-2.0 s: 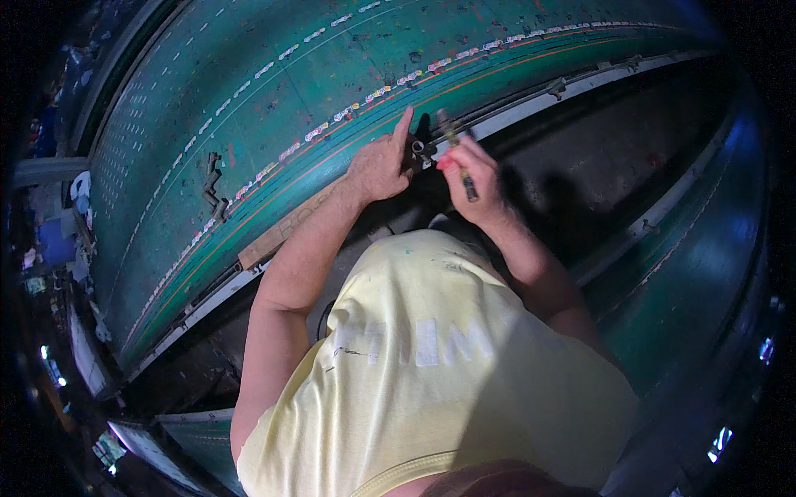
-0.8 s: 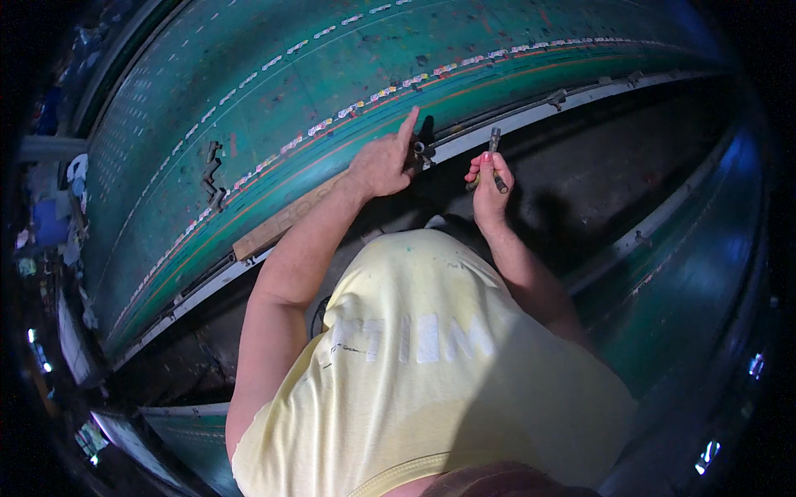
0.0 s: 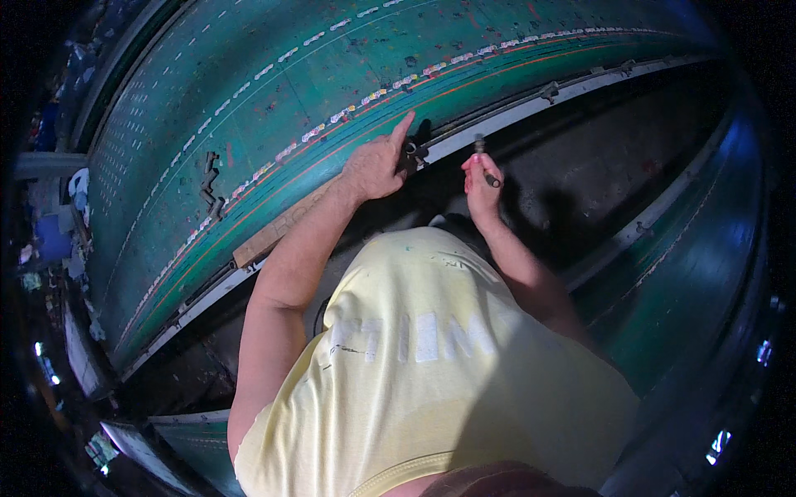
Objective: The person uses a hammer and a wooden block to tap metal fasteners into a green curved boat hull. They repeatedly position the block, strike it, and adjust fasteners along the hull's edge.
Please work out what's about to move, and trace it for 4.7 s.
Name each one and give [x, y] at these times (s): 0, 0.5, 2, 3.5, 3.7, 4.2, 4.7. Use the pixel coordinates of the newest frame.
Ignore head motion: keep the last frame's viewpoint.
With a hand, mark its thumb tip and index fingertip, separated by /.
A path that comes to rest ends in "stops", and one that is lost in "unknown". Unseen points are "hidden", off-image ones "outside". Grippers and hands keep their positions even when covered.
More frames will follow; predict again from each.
metal T-shaped socket wrench: [484, 164] [450, 186] [441, 185] [463, 165] [437, 172] [436, 167] [473, 164]
left hand: [399, 169]/[406, 109] [403, 169]/[418, 139] [403, 169]/[415, 144] [402, 168]/[412, 127] [404, 167]/[413, 122] [398, 170]/[410, 113] [395, 174]/[404, 112]
right hand: [463, 157]/[456, 170] [442, 186]/[447, 163] [439, 185]/[444, 176] [442, 160]/[444, 167] [440, 163]/[441, 169] [430, 178]/[429, 177] [457, 169]/[455, 166]

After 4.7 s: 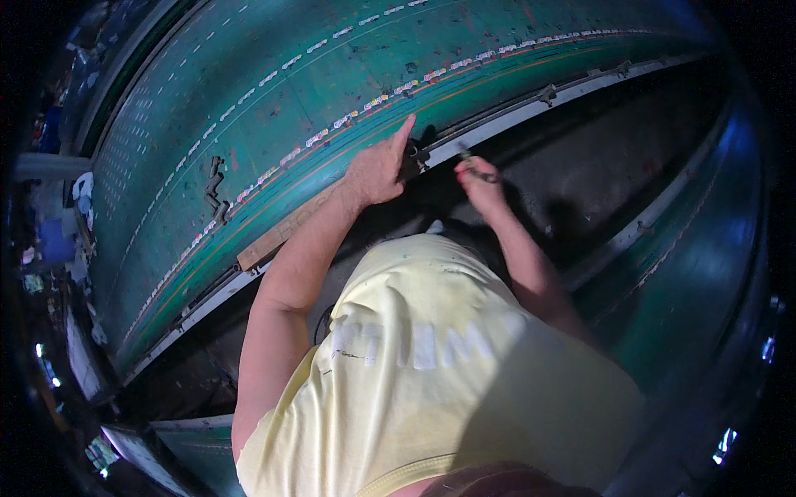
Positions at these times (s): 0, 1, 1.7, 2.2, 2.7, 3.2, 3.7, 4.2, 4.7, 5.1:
metal T-shaped socket wrench: [475, 168] [472, 173] [440, 190] [439, 189] [447, 190] [451, 190] [521, 154] [457, 167] [499, 157] [467, 161]
left hand: [398, 177]/[408, 115] [400, 172]/[412, 112] [405, 169]/[413, 148] [413, 165]/[415, 148] [411, 171]/[415, 151] [404, 170]/[409, 142] [386, 172]/[384, 160] [384, 181]/[378, 164] stops
right hand: [459, 172]/[458, 170] [455, 177]/[455, 174] [442, 192]/[443, 182] [441, 189]/[441, 178] [432, 186]/[434, 190] [441, 187]/[443, 190] [503, 149]/[507, 131] [445, 170]/[443, 177] [477, 154]/[471, 162] [443, 168]/[440, 172]

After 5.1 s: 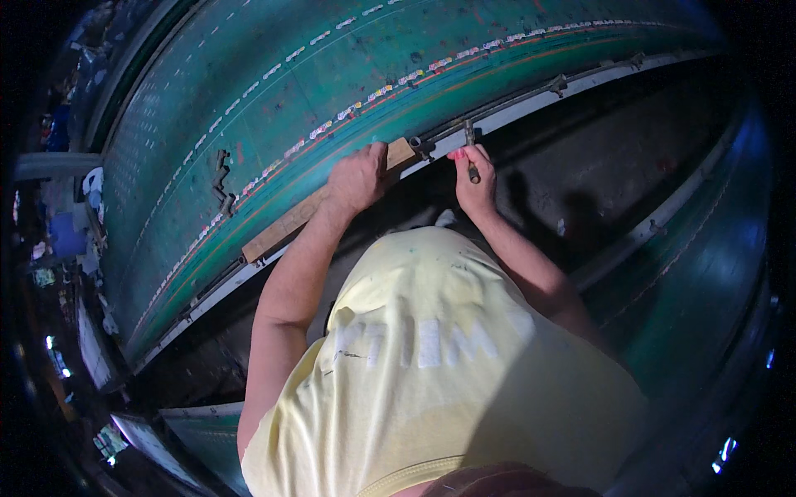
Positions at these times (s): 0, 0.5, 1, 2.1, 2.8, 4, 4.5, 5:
metal T-shaped socket wrench: [471, 153] [451, 181] [450, 180] [477, 191] [444, 169] [519, 132] [536, 121] hidden
long wooden block: [322, 200] [322, 199] [324, 198] [324, 202] [329, 205] [226, 199] [363, 45] outside
bunch of metal fasteners: [223, 181] [223, 181] [223, 181] [223, 181] [223, 181] [232, 177] [377, 37] outside
left hand: [390, 176]/[378, 154] [411, 165]/[409, 131] [411, 160]/[417, 143] [405, 170]/[387, 152] [400, 181]/[382, 163] [225, 190]/[218, 196] [373, 37]/[356, 43] [706, 119]/[696, 114]
right hand: [448, 160]/[445, 164] [447, 183]/[446, 163] [441, 177]/[446, 171] [463, 185]/[468, 190] [442, 171]/[442, 162] [500, 137]/[499, 129] [518, 116]/[514, 108] [537, 118]/[509, 100]

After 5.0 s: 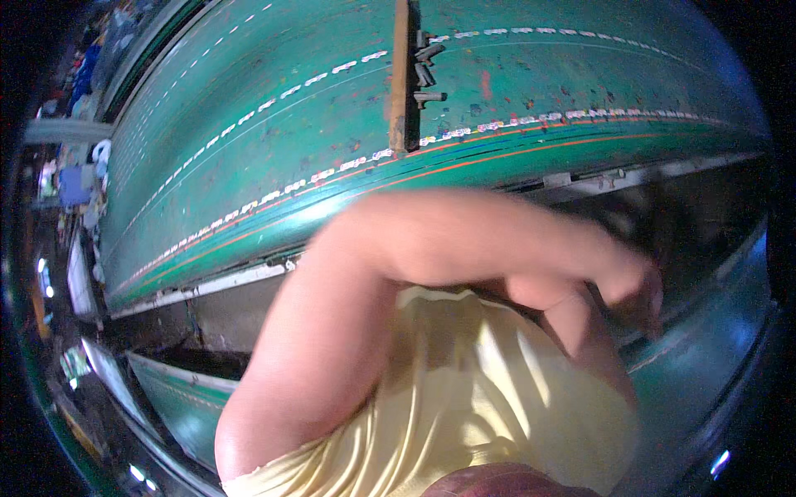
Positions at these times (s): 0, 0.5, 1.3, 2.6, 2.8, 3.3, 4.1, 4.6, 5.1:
metal T-shaped socket wrench: hidden hidden [541, 230] [453, 212] [459, 209] [547, 233] [499, 221] [472, 223] [499, 247]
metal tube clamp fastener: [442, 218] [442, 218] [442, 218] [441, 223] [447, 220] [523, 223] [469, 218] [452, 224] [482, 246]
left hand: [637, 324]/[638, 301] [594, 355]/[580, 342] outside [415, 87]/[397, 79] [403, 86]/[381, 78] [363, 197]/[360, 189] [289, 257]/[281, 251] [285, 243]/[269, 237] [425, 86]/[401, 68]
right hand: [397, 257]/[370, 235] [411, 268]/[390, 250] [524, 229]/[517, 220] [433, 228]/[440, 212] [435, 226]/[443, 212] [533, 222]/[537, 212] [475, 214]/[476, 194] [456, 225]/[452, 208] [483, 251]/[484, 234]

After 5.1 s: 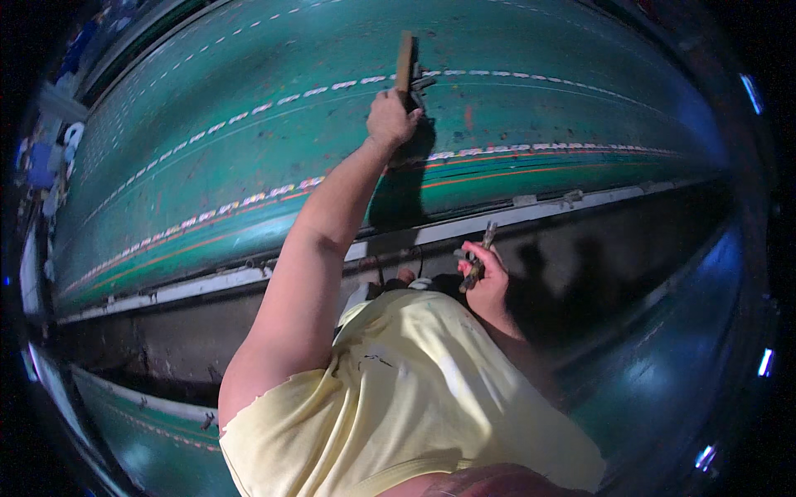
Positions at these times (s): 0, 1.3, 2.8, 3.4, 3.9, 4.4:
metal T-shaped socket wrench: [479, 258] [477, 217] [469, 256] [462, 256] stops
long wooden block: [403, 93] [360, 236] [341, 236] [337, 237] stops
metal tube clamp fastener: [464, 256] [465, 219] [455, 219] hidden hidden hidden
left hand: [416, 113]/[396, 93] [339, 256]/[337, 227] [444, 226]/[458, 211] [445, 226]/[457, 211] [445, 226]/[457, 210] [439, 221]/[454, 206]
right hand: [462, 263]/[465, 246] [465, 223]/[464, 206] [467, 259]/[474, 244] [461, 250]/[466, 242] [454, 252]/[446, 254] [460, 252]/[467, 241]

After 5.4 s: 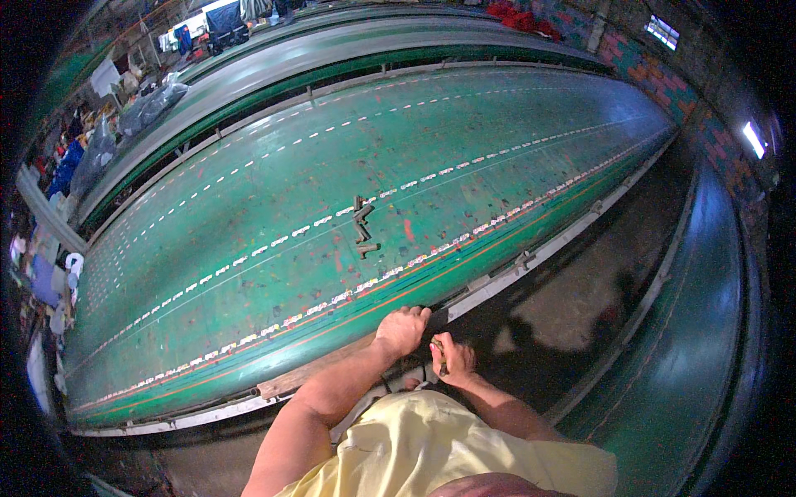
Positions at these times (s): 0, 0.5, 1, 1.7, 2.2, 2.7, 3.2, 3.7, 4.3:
metal T-shaped socket wrench: [442, 355] [438, 357] [449, 347] [442, 351] [436, 346] [439, 351] [446, 349] [440, 344] [476, 326]
left hand: [417, 329]/[421, 317] [419, 331]/[424, 316] [414, 331]/[420, 312] [406, 329]/[417, 312] [410, 328]/[426, 303] [413, 330]/[425, 312] [419, 336]/[426, 314] [408, 332]/[409, 312] [408, 344]/[395, 332]
right hand: [432, 345]/[436, 340] [437, 339]/[435, 348] [434, 344]/[429, 343] [436, 353]/[435, 342] [438, 346]/[437, 335] [430, 343]/[437, 341] [428, 339]/[429, 351] [425, 342]/[425, 352] [460, 320]/[459, 319]

